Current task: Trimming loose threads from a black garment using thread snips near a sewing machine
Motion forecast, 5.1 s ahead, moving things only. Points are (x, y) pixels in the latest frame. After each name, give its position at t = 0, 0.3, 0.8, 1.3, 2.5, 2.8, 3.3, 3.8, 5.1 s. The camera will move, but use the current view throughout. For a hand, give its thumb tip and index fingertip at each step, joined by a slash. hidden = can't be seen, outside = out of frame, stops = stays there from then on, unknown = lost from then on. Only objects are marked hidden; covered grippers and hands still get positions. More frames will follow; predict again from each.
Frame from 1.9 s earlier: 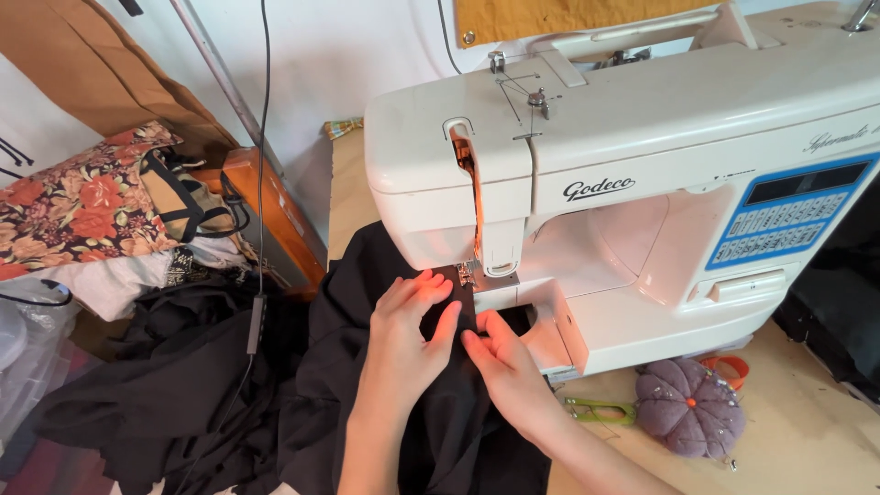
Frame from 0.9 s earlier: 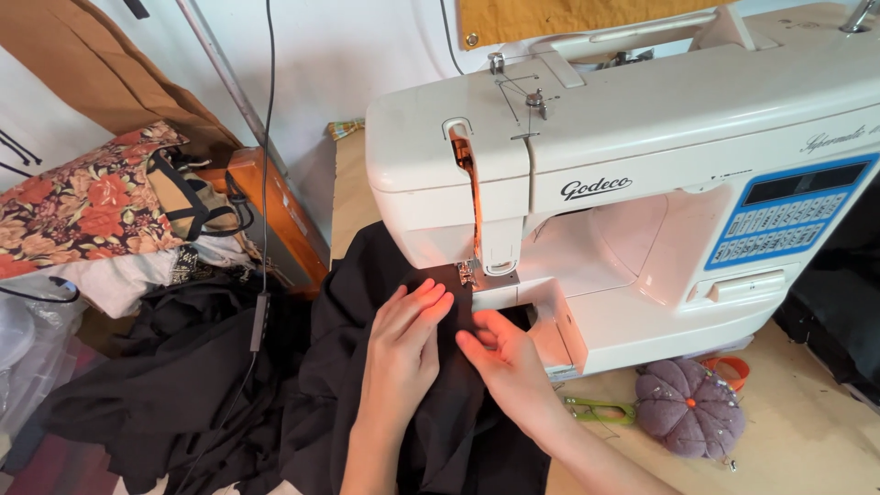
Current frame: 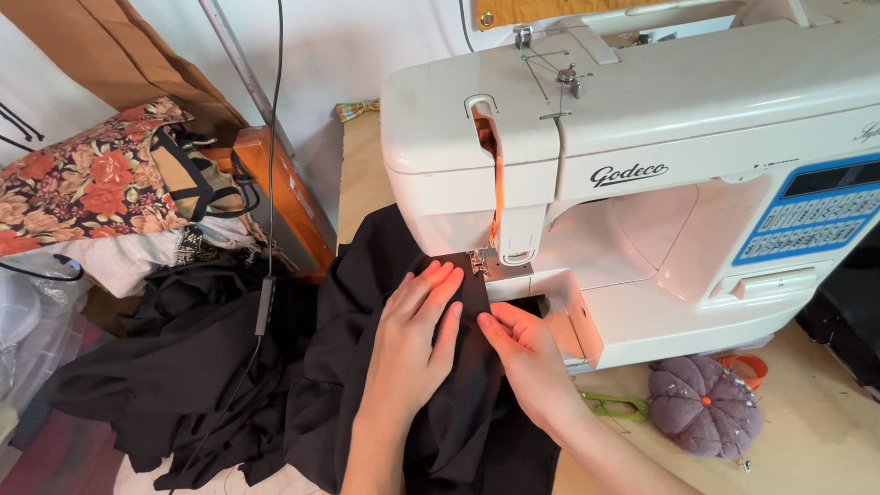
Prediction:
black garment: (419, 360) (419, 361) (420, 360) (420, 358) (447, 367) (447, 364) (445, 363) (447, 363) (442, 368)
right hand: (481, 316)/(505, 346) (482, 314)/(486, 341) (487, 310)/(485, 334) (484, 314)/(505, 342) (854, 167)/(823, 159) (837, 164)/(823, 176) outside (859, 250)/(854, 269) outside/(864, 162)

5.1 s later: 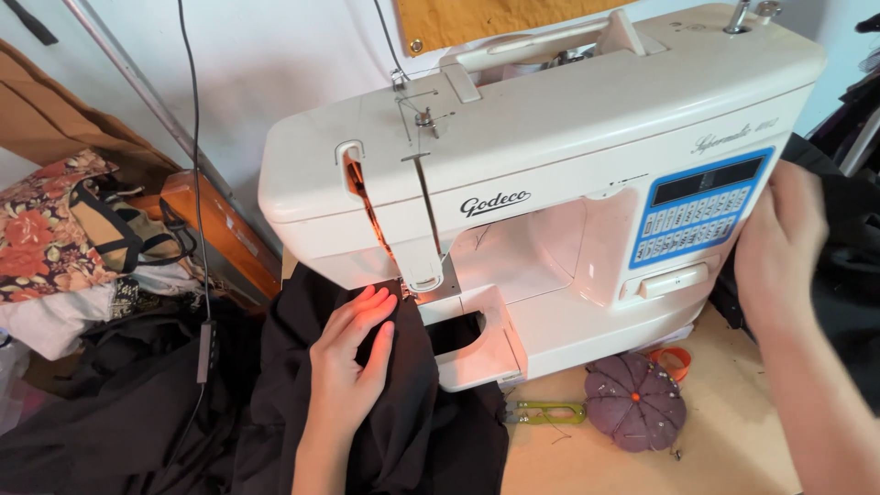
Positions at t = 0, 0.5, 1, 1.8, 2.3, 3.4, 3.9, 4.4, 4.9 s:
black garment: (374, 392) (361, 394) (359, 390) stops
left hand: (388, 325)/(396, 300) (387, 327)/(396, 302) (381, 324)/(392, 301) (375, 316)/(389, 293) (368, 338)/(376, 303) (363, 346)/(370, 302) (358, 334)/(378, 320) (376, 353)/(379, 330) (371, 338)/(366, 312)
right hand: (756, 174)/(732, 160) (439, 343)/(437, 330) (417, 333)/(414, 343) (421, 349)/(412, 349) (424, 350)/(415, 346) (433, 369)/(411, 373) (439, 376)/(415, 389) (445, 376)/(426, 398) (446, 379)/(435, 396)

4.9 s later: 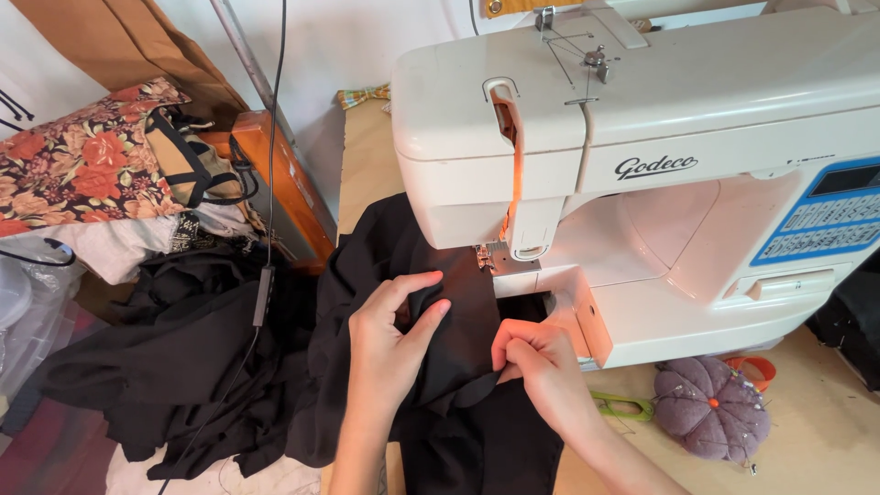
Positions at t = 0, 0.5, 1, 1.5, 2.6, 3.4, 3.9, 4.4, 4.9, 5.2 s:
left hand: (445, 306)/(442, 278) (449, 342)/(443, 279) (449, 322)/(437, 287) (425, 292)/(432, 262) (433, 310)/(441, 277) (438, 309)/(434, 316) (444, 320)/(426, 327) (431, 308)/(419, 310) (430, 303)/(420, 302) (424, 307)/(425, 305)
right hand: (514, 358)/(502, 373) (508, 356)/(498, 374) (507, 357)/(497, 377) (505, 361)/(488, 372) (506, 365)/(470, 332) (477, 377)/(506, 412) (483, 343)/(471, 345) (486, 342)/(474, 352) stops

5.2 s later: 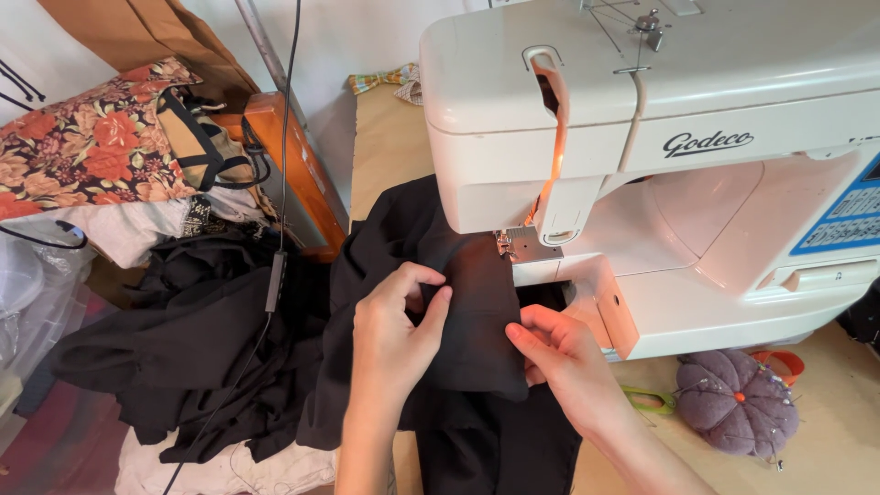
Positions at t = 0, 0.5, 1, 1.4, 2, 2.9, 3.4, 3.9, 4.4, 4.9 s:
left hand: (444, 293)/(444, 290) (434, 292)/(454, 284) (425, 290)/(442, 274) (438, 285)/(447, 269) (458, 314)/(444, 318) (443, 290)/(431, 297) (440, 314)/(430, 309) (432, 297)/(430, 296) (432, 296)/(431, 296) (432, 289)/(429, 286)
right hand: (510, 327)/(499, 339) (515, 320)/(507, 333) (515, 324)/(507, 330) (515, 322)/(505, 330) (512, 322)/(509, 332) (505, 332)/(507, 340) (508, 334)/(516, 347) (503, 349)/(500, 349) (506, 347)/(502, 347) (513, 338)/(511, 345)

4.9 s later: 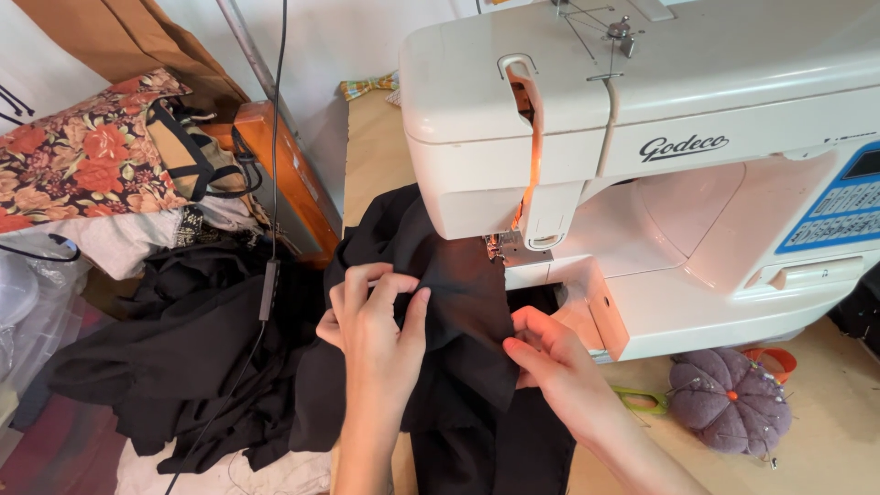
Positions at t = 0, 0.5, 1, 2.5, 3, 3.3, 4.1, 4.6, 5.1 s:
black garment: (433, 340) (432, 340) (433, 337) (428, 337) (423, 337) (422, 336) (417, 338) stops
left hand: (424, 296)/(421, 293) (424, 293)/(421, 292) (446, 318)/(425, 309) (412, 294)/(405, 280) (474, 306)/(470, 263) (490, 343)/(463, 252) (448, 301)/(482, 278) (460, 303)/(483, 286) (449, 311)/(486, 290)
right hand: (507, 343)/(504, 350) (506, 339)/(510, 352) (499, 346)/(494, 346) (512, 331)/(513, 343) (511, 325)/(503, 337) (507, 328)/(502, 339) (505, 322)/(500, 345) (548, 307)/(535, 308) (809, 268)/(860, 235)

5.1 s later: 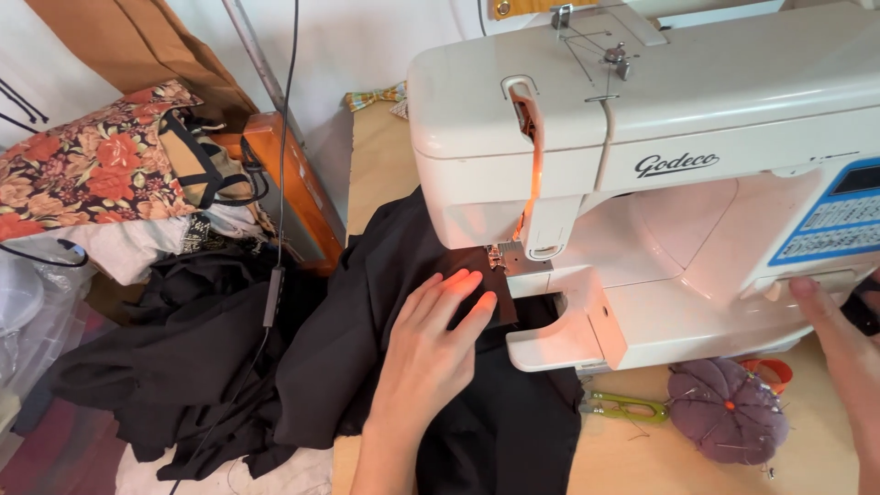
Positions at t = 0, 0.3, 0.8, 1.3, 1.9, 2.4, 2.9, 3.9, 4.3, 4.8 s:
left hand: (452, 319)/(488, 299) (454, 308)/(489, 298) (456, 304)/(487, 295) (442, 304)/(485, 283) (446, 303)/(483, 272) (465, 304)/(484, 266) (462, 299)/(481, 266) stops

